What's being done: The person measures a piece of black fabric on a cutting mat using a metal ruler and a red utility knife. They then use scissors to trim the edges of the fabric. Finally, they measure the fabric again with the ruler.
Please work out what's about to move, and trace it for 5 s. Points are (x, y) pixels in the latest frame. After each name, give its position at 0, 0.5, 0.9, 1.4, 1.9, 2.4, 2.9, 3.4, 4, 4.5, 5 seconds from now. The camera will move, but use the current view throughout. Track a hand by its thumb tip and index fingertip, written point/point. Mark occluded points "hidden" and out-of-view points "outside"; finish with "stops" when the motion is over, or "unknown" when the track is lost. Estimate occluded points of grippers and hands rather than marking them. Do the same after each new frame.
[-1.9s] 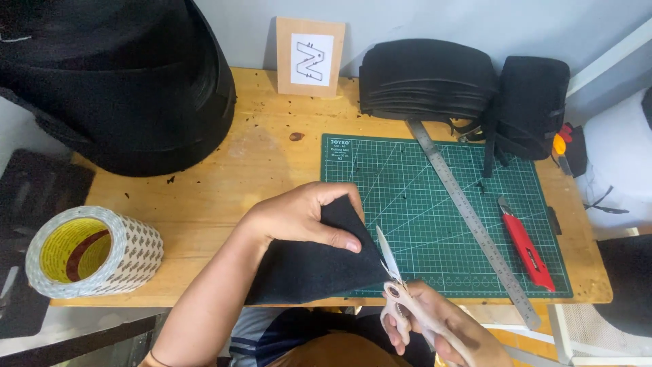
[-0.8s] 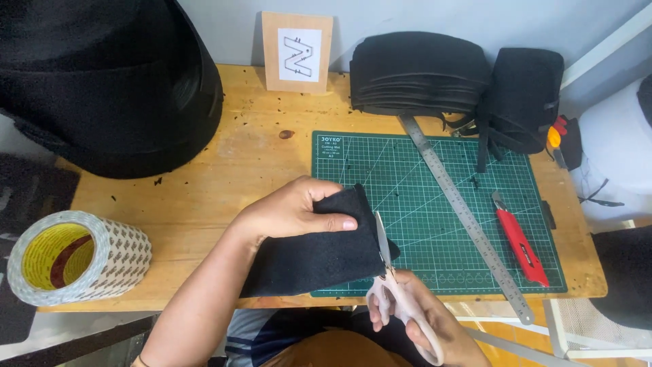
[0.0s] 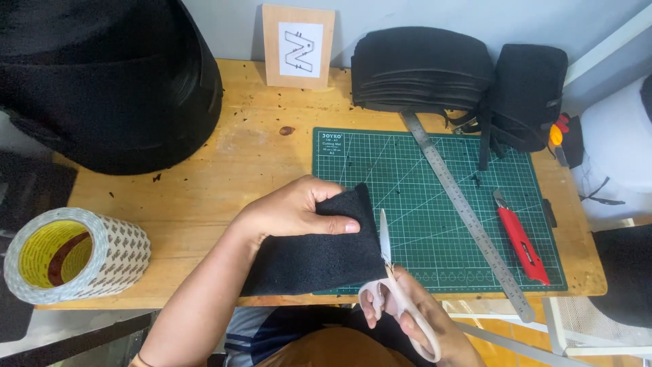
black fabric panel: (314, 252) (313, 255) (313, 255) (312, 256) (312, 257) (311, 255) (304, 238) (299, 231) stops
pale pink scissors: (389, 271) (386, 273) (385, 273) (384, 271) (383, 268) (381, 262) (371, 234) (363, 225) stops
left hand: (354, 229)/(347, 227) (354, 234)/(351, 229) (352, 236)/(349, 232) (352, 236)/(346, 233) (351, 237)/(337, 232) (352, 234)/(347, 230) (343, 210)/(339, 206) (338, 204)/(332, 202) stops
right hand: (401, 320)/(381, 303) (399, 318)/(376, 303) (397, 318)/(374, 303) (395, 317)/(372, 298) (390, 313)/(361, 280) (390, 305)/(359, 270) (376, 274)/(365, 266) (372, 264)/(360, 260) (371, 266)/(348, 249) (370, 266)/(357, 261) (371, 267)/(349, 248)

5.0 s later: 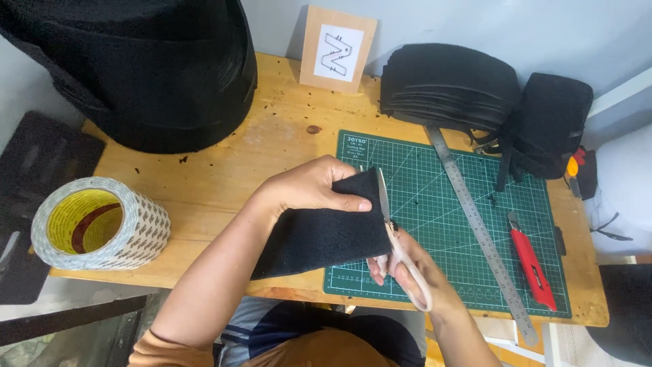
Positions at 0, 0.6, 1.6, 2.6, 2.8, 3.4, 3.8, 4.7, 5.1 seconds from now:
black fabric panel: (323, 228) (323, 228) (326, 229) (334, 229) (330, 224) (340, 221) (337, 225) (338, 230) (337, 237)
pale pink scissors: (389, 227) (390, 227) (390, 229) (394, 239) (394, 243) (472, 235) (433, 270) (412, 266) (405, 253)
left hand: (366, 208)/(358, 204) (367, 209)/(360, 206) (370, 200)/(346, 204) (368, 197)/(342, 186) (366, 191)/(345, 188) (369, 185)/(345, 182) (363, 190)/(352, 187) (367, 212)/(351, 200) (370, 221)/(363, 211)
right hand: (395, 268)/(370, 248) (396, 269)/(372, 252) (394, 269)/(374, 252) (402, 276)/(370, 257) (408, 283)/(385, 280) (443, 273)/(447, 237) (440, 314)/(418, 278) (424, 313)/(403, 280) (414, 299)/(395, 272)

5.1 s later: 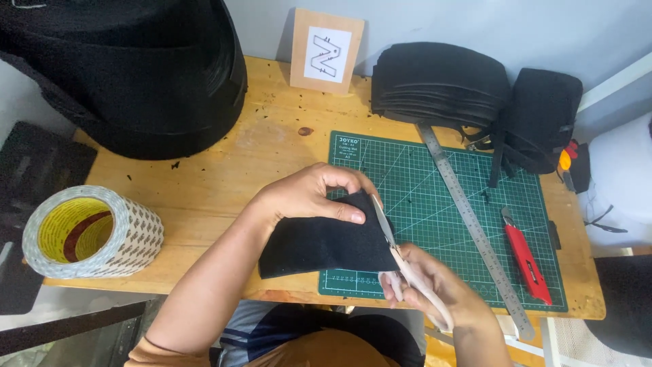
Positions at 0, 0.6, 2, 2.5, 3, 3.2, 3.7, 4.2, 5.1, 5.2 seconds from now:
black fabric panel: (328, 238) (326, 242) (325, 250) (323, 250) (322, 254) (321, 254) (325, 246) (325, 252) stops
left hand: (361, 220)/(354, 211) (360, 223)/(365, 215) (356, 232)/(360, 225) (355, 234)/(361, 225) (356, 234)/(366, 224) (357, 236)/(371, 223) (362, 217)/(360, 217) (361, 226)/(353, 225) stops
right hand: (406, 297)/(388, 271) (397, 290)/(379, 276) (395, 289)/(362, 252) (396, 292)/(367, 274) (394, 290)/(369, 269) (392, 292)/(374, 276) (392, 288)/(382, 273) (394, 289)/(365, 253) (394, 296)/(373, 248) (392, 292)/(367, 251)

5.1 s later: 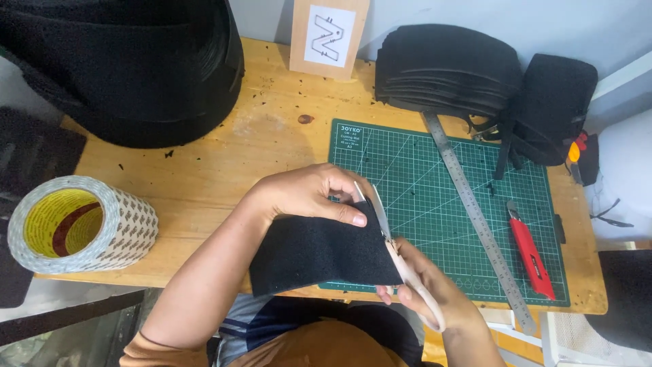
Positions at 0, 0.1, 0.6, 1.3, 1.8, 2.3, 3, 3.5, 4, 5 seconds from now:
black fabric panel: (324, 248) (324, 248) (322, 248) (319, 254) (317, 255) (315, 255) (315, 258) (313, 257) (316, 257) (329, 197)
pale pink scissors: (391, 246) (391, 246) (391, 245) (388, 243) (386, 243) (385, 245) (384, 244) (382, 241) (386, 229) (419, 160)
left hand: (363, 224)/(357, 223) (362, 223)/(356, 223) (362, 225)/(366, 224) (360, 227)/(362, 226) (361, 231)/(366, 232) (360, 231)/(363, 232) (359, 234)/(367, 233) (359, 232)/(367, 230) (363, 232)/(359, 226) (352, 136)/(356, 131)
right hand: (397, 293)/(375, 241) (396, 289)/(369, 244) (396, 291)/(372, 263) (393, 286)/(369, 250) (392, 286)/(370, 260) (386, 288)/(370, 263) (386, 288)/(373, 262) (381, 284)/(378, 267) (393, 270)/(373, 228) (410, 184)/(431, 174)

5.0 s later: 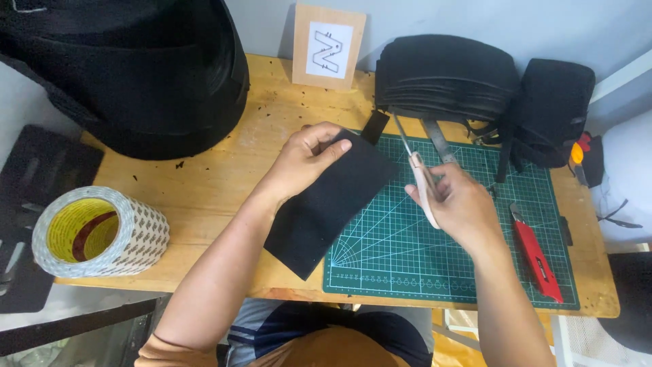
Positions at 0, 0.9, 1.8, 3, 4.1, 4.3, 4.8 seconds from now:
black fabric panel: (329, 202) (336, 193) (371, 127) (376, 114) (354, 231) (359, 232) (361, 240)
left hand: (350, 143)/(354, 138) (356, 153)/(357, 120) (298, 104)/(300, 81) (302, 106)/(301, 99) (350, 171)/(355, 156) (356, 175)/(358, 161) (353, 178)/(354, 168)
right hand: (408, 188)/(429, 178) (393, 156)/(390, 148) (436, 138)/(438, 136) (438, 138)/(443, 134) (409, 172)/(398, 153) (388, 159)/(376, 142) (379, 164)/(362, 150)

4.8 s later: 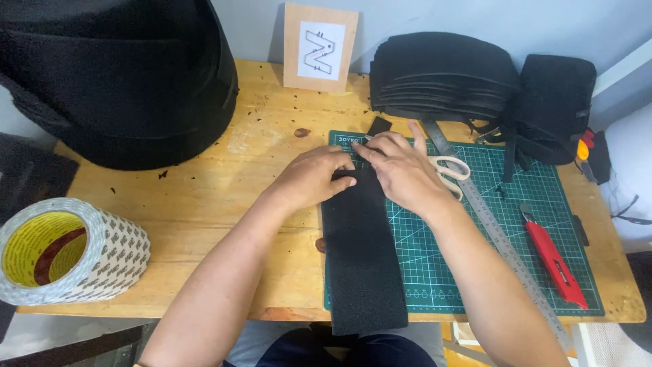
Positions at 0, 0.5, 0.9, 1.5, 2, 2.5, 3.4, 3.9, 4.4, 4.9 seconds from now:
black fabric panel: (362, 250) (361, 252) (358, 250) (361, 239) (373, 235) (371, 217) stops
small black fabric offcut: (376, 131) (396, 139) (542, 116) hidden hidden hidden hidden hidden hidden hidden
left hand: (350, 182)/(351, 171) (351, 182)/(351, 174) (351, 181)/(352, 172) (362, 171)/(366, 158) (350, 172)/(355, 160) (347, 164)/(349, 150) (345, 158)/(346, 149) (346, 157)/(343, 153) (347, 160)/(343, 149) (352, 175)/(345, 157)
right hand: (377, 166)/(358, 152) (384, 143)/(380, 132) (505, 109)/(519, 100) (381, 179)/(387, 134) (384, 193)/(381, 159) (341, 286)/(351, 254) (339, 282)/(338, 268) (341, 293)/(338, 270) (345, 294)/(337, 270) (346, 295)/(338, 270)

